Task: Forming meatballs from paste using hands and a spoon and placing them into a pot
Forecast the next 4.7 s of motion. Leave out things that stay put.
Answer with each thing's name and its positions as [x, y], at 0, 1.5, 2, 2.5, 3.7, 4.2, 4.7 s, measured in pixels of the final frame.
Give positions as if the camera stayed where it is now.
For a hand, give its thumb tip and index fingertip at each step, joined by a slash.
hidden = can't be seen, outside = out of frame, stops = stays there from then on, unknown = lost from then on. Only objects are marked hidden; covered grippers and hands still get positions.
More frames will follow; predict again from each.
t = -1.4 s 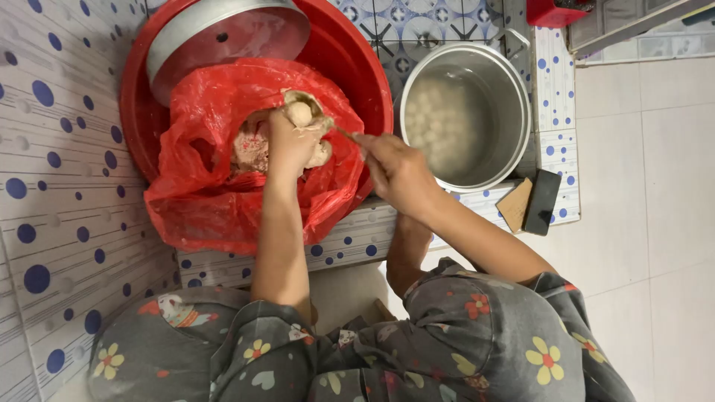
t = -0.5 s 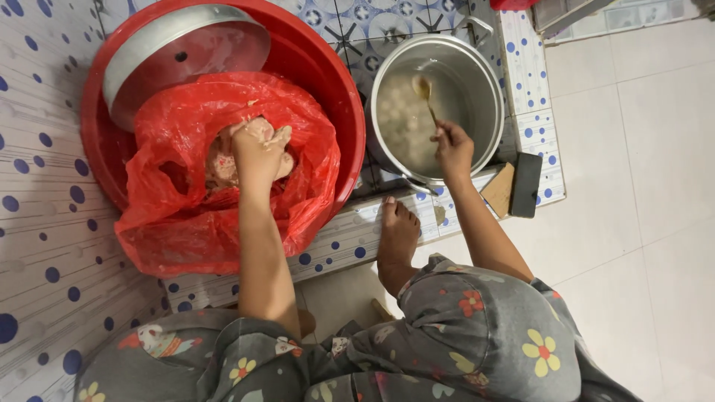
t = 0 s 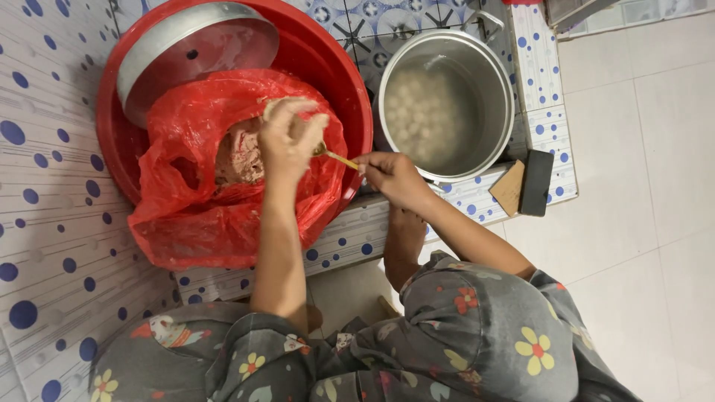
gold spoon: [338, 159] [344, 164] [346, 164] [342, 108] [433, 114] [342, 161] [343, 163]
lump of meat paste: [293, 121] [272, 128] [280, 139] [286, 138] [280, 139] [302, 128] [276, 134]
pale meatball: hidden hidden [261, 121] [275, 123] hidden hidden hidden
left hand: [325, 118]/[316, 110] [287, 110]/[285, 121] [306, 111]/[284, 119] [315, 119]/[298, 110] [293, 129]/[285, 134] [319, 129]/[310, 112] [279, 110]/[279, 113]
right hand: [362, 167]/[352, 166] [370, 181]/[360, 175] [372, 180]/[362, 175] [380, 145]/[367, 131] [442, 134]/[440, 127] [367, 169]/[358, 166] [375, 181]/[366, 171]

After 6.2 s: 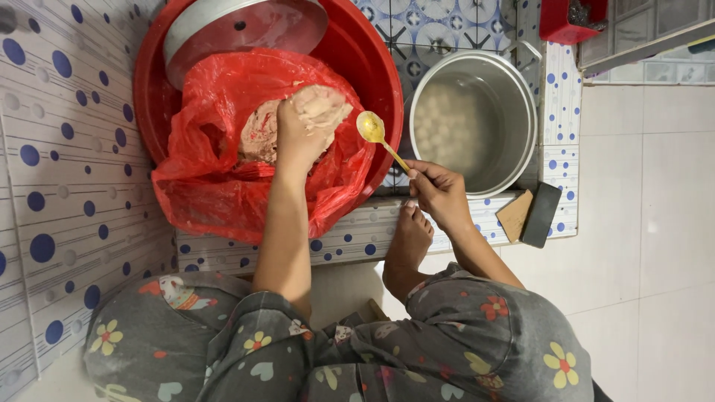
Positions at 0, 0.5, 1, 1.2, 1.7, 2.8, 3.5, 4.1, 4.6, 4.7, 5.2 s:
gold spoon: [387, 145] [393, 130] [359, 111] [355, 126] [442, 126] [367, 157] [378, 157] [378, 155] [379, 153] [378, 152] [397, 105]
lump of meat paste: [318, 112] [321, 115] [330, 137] [330, 139] [308, 122] [327, 121] [287, 104] [303, 116] [315, 108] [316, 114] [325, 110]
pale meatball: hidden hidden [319, 112] [327, 113] [430, 107] hidden hidden hidden hidden hidden hidden
pale meatball: hidden hidden hidden hidden hidden hidden hidden [292, 96] [307, 96] [302, 97] [319, 100]
left hand: [344, 103]/[336, 102] [349, 107]/[337, 100] [355, 110]/[343, 116] [349, 124]/[340, 112] [322, 119]/[317, 123] [323, 91]/[326, 109] [314, 88]/[298, 91] [322, 99]/[309, 112] [337, 100]/[330, 95] [331, 96]/[321, 103] [355, 93]/[347, 89]
right hand: [411, 172]/[406, 163] [419, 162]/[413, 152] [398, 151]/[384, 136] [389, 157]/[375, 141] [456, 147]/[452, 141] [395, 181]/[382, 171] [408, 180]/[398, 168] [406, 177]/[398, 168] [405, 176]/[397, 168] [405, 176]/[397, 166] [427, 141]/[418, 127]

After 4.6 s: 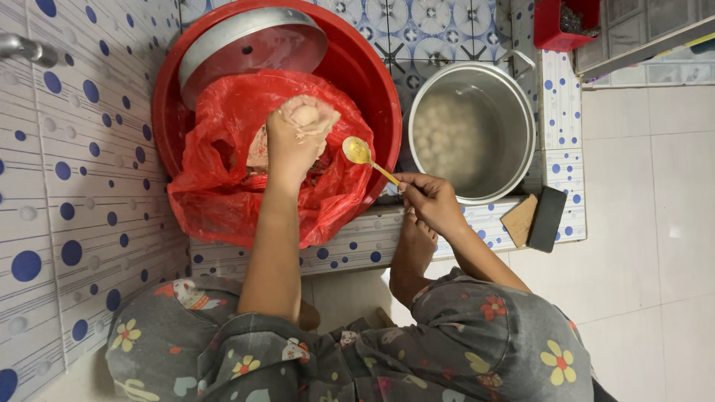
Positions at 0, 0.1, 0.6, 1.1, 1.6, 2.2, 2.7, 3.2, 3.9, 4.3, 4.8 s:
gold spoon: [374, 165] [374, 165] [385, 120] [347, 132] [434, 135] [389, 149] [380, 162] [346, 283] [368, 292] [367, 233] [342, 201]
lump of meat paste: [311, 126] [312, 131] [319, 128] [323, 146] [310, 137] [323, 138] [320, 125] [298, 170] [306, 240] [316, 221] [303, 181]
pale meatball: [303, 115] [299, 116] [313, 119] [314, 124] [421, 116] hidden hidden hidden hidden hidden hidden
left hand: [331, 118]/[324, 113] [325, 115]/[317, 121] [346, 111]/[339, 107] [342, 122]/[332, 131] [322, 142]/[319, 143] [351, 131]/[328, 132] [322, 97]/[340, 116] [260, 145]/[282, 158] [256, 218]/[302, 225] [288, 178]/[305, 206] [298, 143]/[300, 159]
right hand: [400, 186]/[392, 179] [401, 186]/[392, 178] [415, 153]/[405, 140] [378, 164]/[363, 147] [450, 155]/[446, 146] [418, 170]/[411, 162] [427, 172]/[412, 176] [418, 296]/[385, 280] [450, 306]/[430, 310] [396, 257]/[386, 245] [364, 229]/[357, 219]

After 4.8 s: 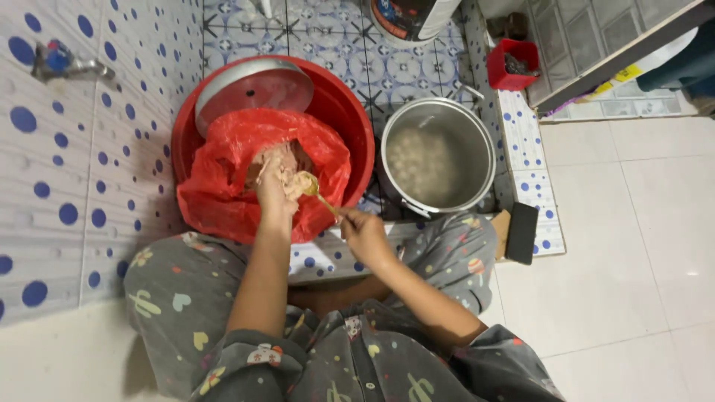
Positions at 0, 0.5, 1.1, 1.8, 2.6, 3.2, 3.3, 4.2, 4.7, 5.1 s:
gold spoon: [321, 198] [305, 192] [364, 160] [366, 177] [367, 179] [337, 164] [327, 160] [418, 161] [429, 169] [451, 166]
lump of meat paste: [286, 176] [287, 177] [275, 180] [296, 171] [303, 182] [306, 180] [307, 182] [295, 185] [252, 159] [281, 170]
pale meatball: hidden hidden hidden hidden [294, 168] [300, 170] [303, 173] [406, 154] hidden hidden
left hand: [282, 146]/[283, 159] [267, 150]/[287, 166] [285, 154]/[283, 163] [317, 160]/[313, 159] [323, 172]/[312, 174] [332, 175]/[320, 168] [331, 178]/[318, 173] [306, 186]/[304, 186] [270, 152]/[261, 154] [293, 185]/[278, 174]
right hand: [340, 221]/[334, 213] [330, 218]/[317, 203] [392, 180]/[382, 170] [380, 204]/[380, 192] [382, 209]/[379, 198] [369, 189]/[359, 180] [361, 187]/[353, 177] [435, 177]/[430, 171] [443, 179]/[438, 175] [461, 185]/[459, 178]

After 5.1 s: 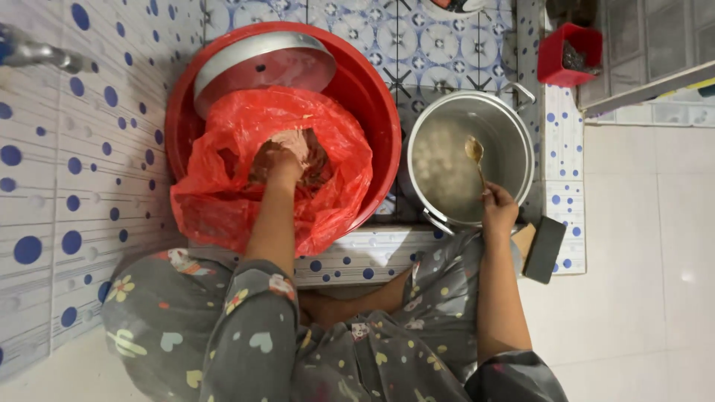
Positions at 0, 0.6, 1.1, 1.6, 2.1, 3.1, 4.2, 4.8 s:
gold spoon: [479, 168] [479, 162] [474, 157] [472, 157] [471, 159] [465, 171] [428, 149] [362, 140]
lump of meat paste: [288, 150] [298, 151] [303, 153] [303, 148] [303, 148] [293, 154] [302, 152] [302, 147]
left hand: [300, 168]/[284, 153] [294, 152]/[292, 140] [308, 154]/[301, 145] [312, 158]/[304, 152] [335, 137]/[318, 148] [313, 140]/[299, 148] [324, 142]/[314, 130] [331, 138]/[320, 128]
right hand: [487, 191]/[486, 182] [486, 185]/[484, 178] [484, 184]/[481, 175] [481, 182]/[480, 175] [479, 182]/[478, 176] [468, 199]/[468, 191] [439, 183]/[440, 172] [392, 177]/[379, 162]

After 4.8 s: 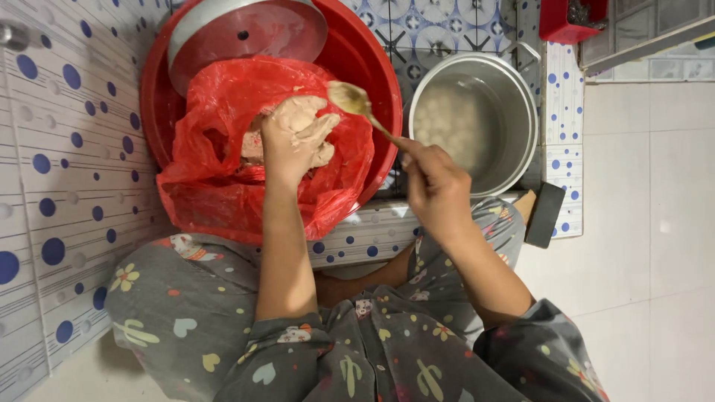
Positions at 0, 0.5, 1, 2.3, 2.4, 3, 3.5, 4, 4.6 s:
gold spoon: [372, 118] [334, 121] [416, 125] [479, 133] [482, 129] [480, 130] [477, 127] [479, 126] [408, 100]
lump of meat paste: [304, 128] [309, 136] [292, 128] [283, 127] [287, 127] [287, 130] [294, 122] [296, 125] [306, 129]
pale meatball: [297, 116] [296, 115] [398, 105] hidden hidden hidden hidden hidden hidden
left hand: [335, 116]/[321, 105] [332, 122]/[324, 122] [313, 128]/[301, 121] [296, 112]/[284, 113] [300, 111]/[292, 114] [304, 112]/[285, 104] [323, 109]/[307, 94] [325, 100]/[318, 109] [330, 100]/[322, 124]
right hand: [406, 157]/[393, 142] [374, 154]/[358, 138] [439, 152]/[433, 142] [488, 158]/[485, 150] [489, 157]/[487, 148] [486, 152]/[484, 144] [484, 151]/[483, 143] [486, 152]/[484, 144] [435, 137]/[431, 125]

